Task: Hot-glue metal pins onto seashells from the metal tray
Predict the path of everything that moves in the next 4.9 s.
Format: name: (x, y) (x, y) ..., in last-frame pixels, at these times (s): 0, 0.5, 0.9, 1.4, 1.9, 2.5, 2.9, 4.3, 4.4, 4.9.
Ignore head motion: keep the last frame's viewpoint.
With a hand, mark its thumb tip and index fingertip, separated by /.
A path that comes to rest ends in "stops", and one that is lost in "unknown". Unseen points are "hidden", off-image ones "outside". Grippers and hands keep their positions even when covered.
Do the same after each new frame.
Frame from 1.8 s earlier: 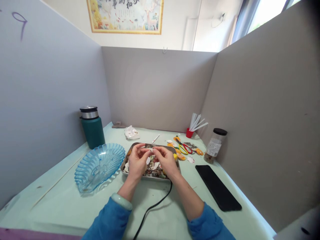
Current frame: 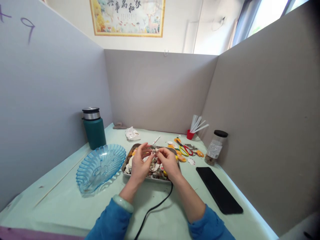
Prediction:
small beige spiral shell piece: (154, 152) (154, 152) (153, 152) (152, 152) (153, 152) (108, 156) stops
cream scallop shell: hidden hidden hidden hidden hidden (143, 168) (143, 168) hidden hidden (147, 162)
left hand: (154, 155)/(148, 144) (152, 153)/(146, 145) (152, 152)/(145, 146) (151, 153)/(146, 145) (150, 153)/(146, 146) (108, 149)/(107, 146) (106, 151)/(105, 147) (145, 163)/(151, 154) (145, 161)/(150, 153) (148, 151)/(146, 149)
right hand: (156, 150)/(154, 150) (155, 151)/(153, 151) (155, 151)/(154, 151) (155, 151)/(154, 150) (156, 149)/(154, 151) (157, 149)/(155, 151) (158, 148)/(156, 150) (165, 152)/(164, 154) (165, 152)/(164, 154) (151, 163)/(152, 162)

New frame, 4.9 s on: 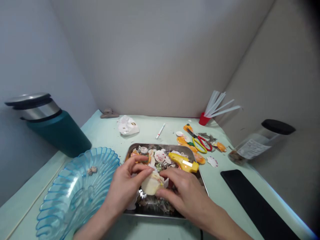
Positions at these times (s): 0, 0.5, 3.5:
cream scallop shell: (152, 184) (155, 195) (156, 179)
left hand: (152, 168)/(148, 160) (121, 172)/(119, 154) (136, 166)/(135, 147)
right hand: (159, 189)/(160, 183) (159, 185)/(162, 193) (161, 166)/(159, 173)

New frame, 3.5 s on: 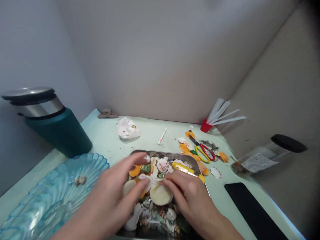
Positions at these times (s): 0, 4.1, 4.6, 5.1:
cream scallop shell: (161, 193) hidden hidden (146, 165)
right hand: (168, 180)/(164, 186) (212, 138)/(215, 135) unknown

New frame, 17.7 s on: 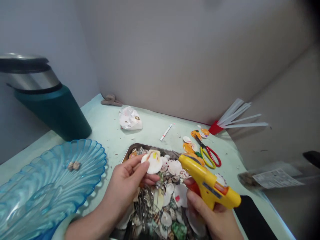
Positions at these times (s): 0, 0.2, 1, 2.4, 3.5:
cream scallop shell: (152, 162) (145, 156) (142, 157) (158, 176) (158, 176)
yellow hot glue gun: (210, 187) (207, 182) (197, 167) (193, 163) (194, 164)
left hand: (151, 162)/(151, 157) (146, 157)/(146, 153) (143, 157)/(144, 154) (162, 171)/(165, 172) (161, 170)/(163, 181)

